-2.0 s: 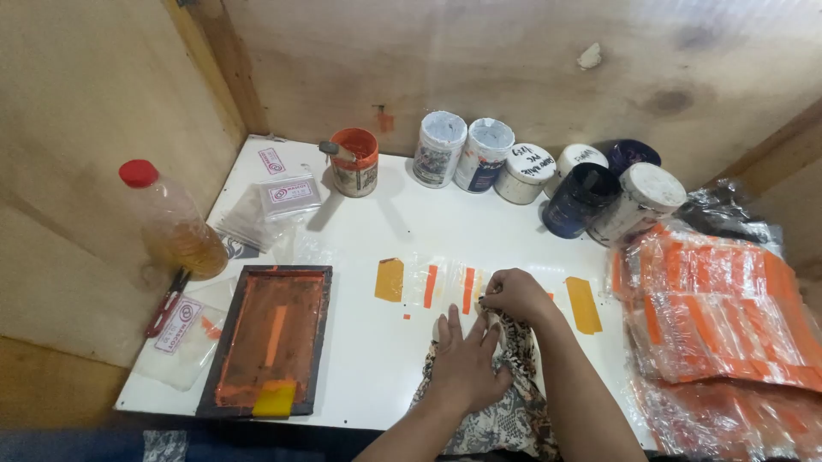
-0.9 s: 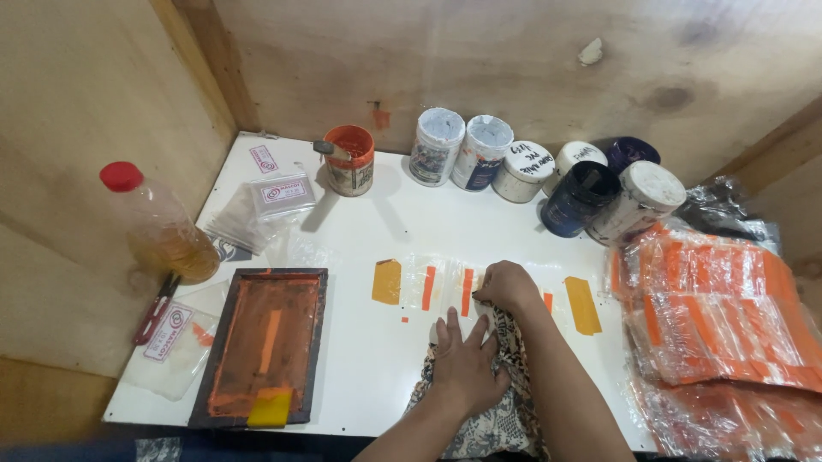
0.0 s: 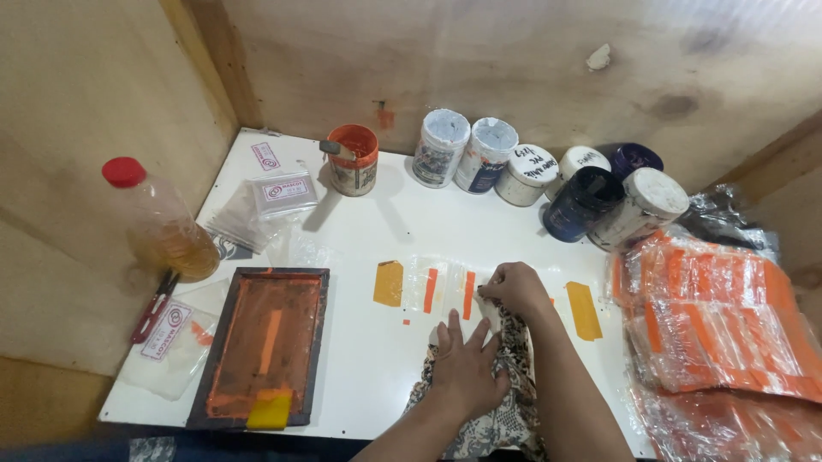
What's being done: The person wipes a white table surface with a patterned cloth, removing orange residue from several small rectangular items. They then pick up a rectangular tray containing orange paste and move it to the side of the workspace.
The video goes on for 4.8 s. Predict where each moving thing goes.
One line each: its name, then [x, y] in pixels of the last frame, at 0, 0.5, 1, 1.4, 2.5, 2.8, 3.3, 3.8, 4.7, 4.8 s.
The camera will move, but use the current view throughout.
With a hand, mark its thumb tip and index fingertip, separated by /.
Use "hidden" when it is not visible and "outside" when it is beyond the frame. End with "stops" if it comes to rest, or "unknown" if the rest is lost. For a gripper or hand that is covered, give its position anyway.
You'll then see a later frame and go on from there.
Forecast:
patterned cloth: [503, 413] [499, 414] [498, 413] [512, 416] [494, 411] [494, 414] [475, 405] [442, 419] [411, 420] [412, 417]
left hand: [510, 371]/[497, 333] [509, 374]/[494, 335] [506, 371]/[495, 334] [513, 377]/[497, 323] [487, 361]/[467, 321] [484, 366]/[473, 332] [458, 324]/[463, 321] [437, 360]/[434, 365] [394, 305]/[394, 295] [394, 303]/[398, 293]
right hand: [481, 292]/[495, 292] [476, 291]/[485, 294] [489, 266]/[497, 273] [542, 326]/[551, 334] [534, 346]/[533, 352] [497, 309]/[498, 312] [472, 328]/[464, 301] [449, 377]/[451, 376] [404, 386]/[407, 340] [419, 374]/[417, 330]

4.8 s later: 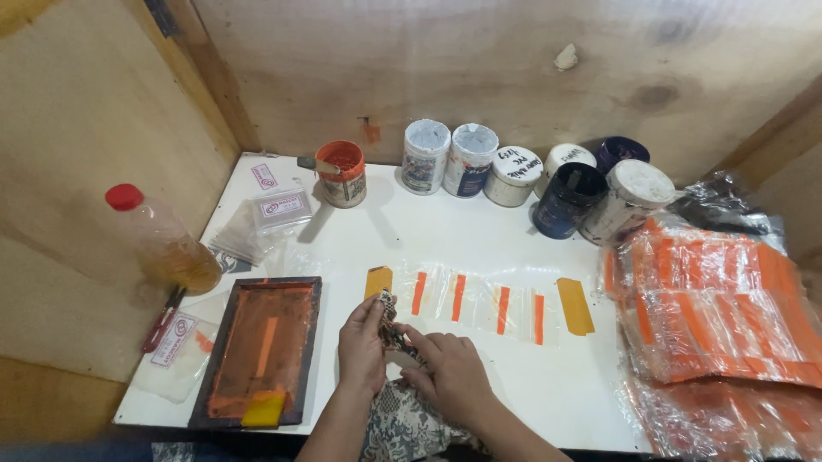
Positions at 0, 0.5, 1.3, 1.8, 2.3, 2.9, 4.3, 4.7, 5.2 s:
patterned cloth: [398, 411] [427, 404] [425, 409] [414, 417] [432, 400] [435, 402] [426, 399] [423, 391] [408, 397]
left hand: [378, 303]/[383, 294] [440, 322]/[438, 307] [436, 322]/[438, 321] [438, 323]/[434, 313] [434, 306]/[440, 301] [428, 308]/[435, 312] [433, 291]/[439, 290] [429, 276]/[443, 268] [370, 319]/[388, 305]
right hand: [404, 370]/[401, 327] [446, 335]/[452, 302] [432, 340]/[426, 354] [418, 366]/[413, 349] [444, 340]/[450, 313] [435, 338]/[445, 329] [432, 341]/[442, 316] [433, 342]/[443, 317] [417, 352]/[422, 304]

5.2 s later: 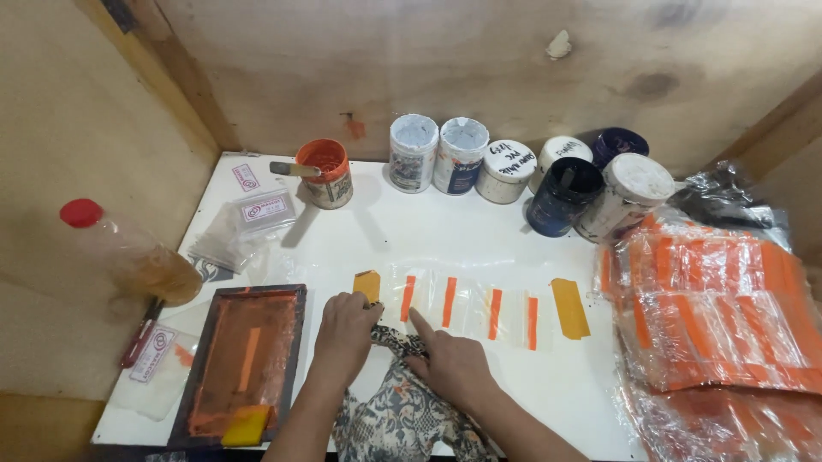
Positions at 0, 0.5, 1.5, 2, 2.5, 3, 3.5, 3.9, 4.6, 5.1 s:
patterned cloth: [398, 406] [379, 412] [378, 411] [378, 406] [386, 392] [401, 400] [409, 409] stops
left hand: [359, 325]/[377, 310] [371, 315]/[386, 312] [376, 303]/[384, 304] [384, 286]/[389, 289] [389, 290]/[401, 273] [425, 307]/[433, 302] [458, 341]/[458, 347] [452, 326]/[456, 340] [439, 320]/[441, 320] [454, 333]/[458, 334]
right hand: [406, 360]/[412, 310] [362, 365]/[388, 316] [367, 360]/[392, 318] [370, 355]/[392, 315] [384, 341]/[395, 320] [460, 313]/[453, 323] [487, 309]/[474, 327] [461, 339]/[468, 333] [471, 339]/[465, 343] [475, 326]/[479, 315]

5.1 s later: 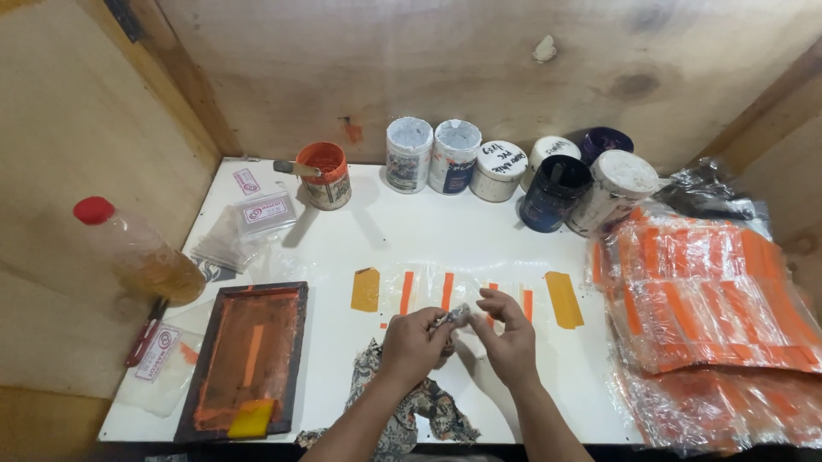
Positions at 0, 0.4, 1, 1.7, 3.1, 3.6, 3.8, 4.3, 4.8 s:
patterned cloth: [414, 398] [416, 398] [424, 401] [438, 411] [430, 402] stops
left hand: [453, 323]/[457, 325] [449, 318]/[454, 322] [453, 320]/[461, 335] [433, 338]/[429, 331] [445, 342]/[427, 307] [441, 340]/[425, 306] [436, 337]/[424, 307] [433, 339]/[426, 308] [431, 344]/[426, 309]
right hand: [474, 317]/[477, 306] [465, 325]/[464, 314] [459, 324]/[459, 328] [450, 299]/[447, 300] [418, 301]/[419, 312] [419, 294]/[422, 295] [424, 283]/[429, 286] [429, 265]/[434, 273] [417, 306]/[416, 307]

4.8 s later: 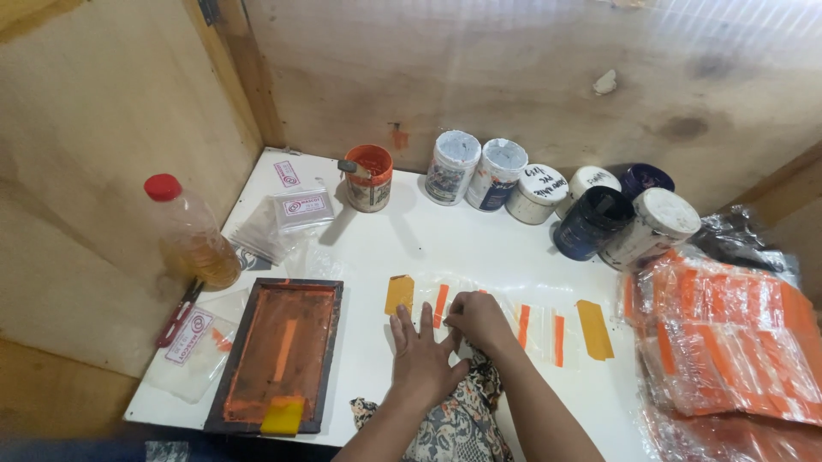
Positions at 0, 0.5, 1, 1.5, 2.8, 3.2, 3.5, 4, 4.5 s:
patterned cloth: [462, 416] [464, 415] [465, 412] [463, 420] [534, 444] [534, 439] [534, 438] [530, 442] [526, 435]
left hand: [468, 361]/[462, 325] [468, 360]/[462, 323] [466, 359]/[462, 325] [466, 360]/[457, 315] [562, 398]/[534, 342] [546, 398]/[529, 351] [548, 396]/[529, 346] [540, 398]/[523, 368] [522, 396]/[528, 348]
right hand: [452, 320]/[450, 321] [449, 307]/[451, 309] [457, 286]/[461, 293] [525, 333]/[531, 341] [537, 330]/[541, 336] [511, 333]/[514, 336] [514, 335]/[515, 334] [505, 331]/[509, 333] [509, 311]/[517, 309]

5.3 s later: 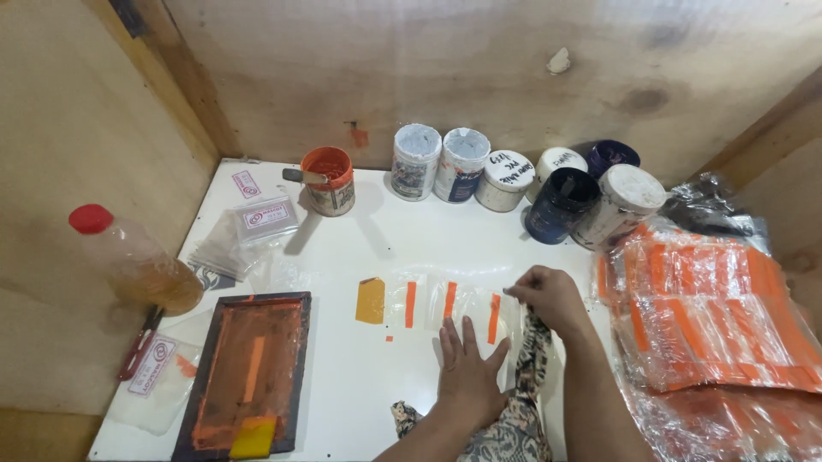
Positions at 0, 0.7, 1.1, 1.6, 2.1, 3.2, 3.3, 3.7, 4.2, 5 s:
patterned cloth: [519, 416] [551, 437] [557, 440] [553, 443] [548, 441] [557, 437] [559, 437] [559, 442] stops
left hand: [516, 391]/[507, 339] [548, 411]/[542, 353] [557, 408]/[547, 353] [554, 409]/[547, 348] [549, 409]/[540, 362] [557, 408]/[557, 351] stops
right hand: [506, 289]/[519, 296] [558, 336]/[569, 342] [549, 335]/[554, 342] [541, 333]/[549, 339] [533, 340]/[530, 342] [579, 322]/[585, 327] [586, 330]/[592, 337] [554, 335]/[561, 338] [549, 343]/[550, 343] [545, 316]/[550, 319]

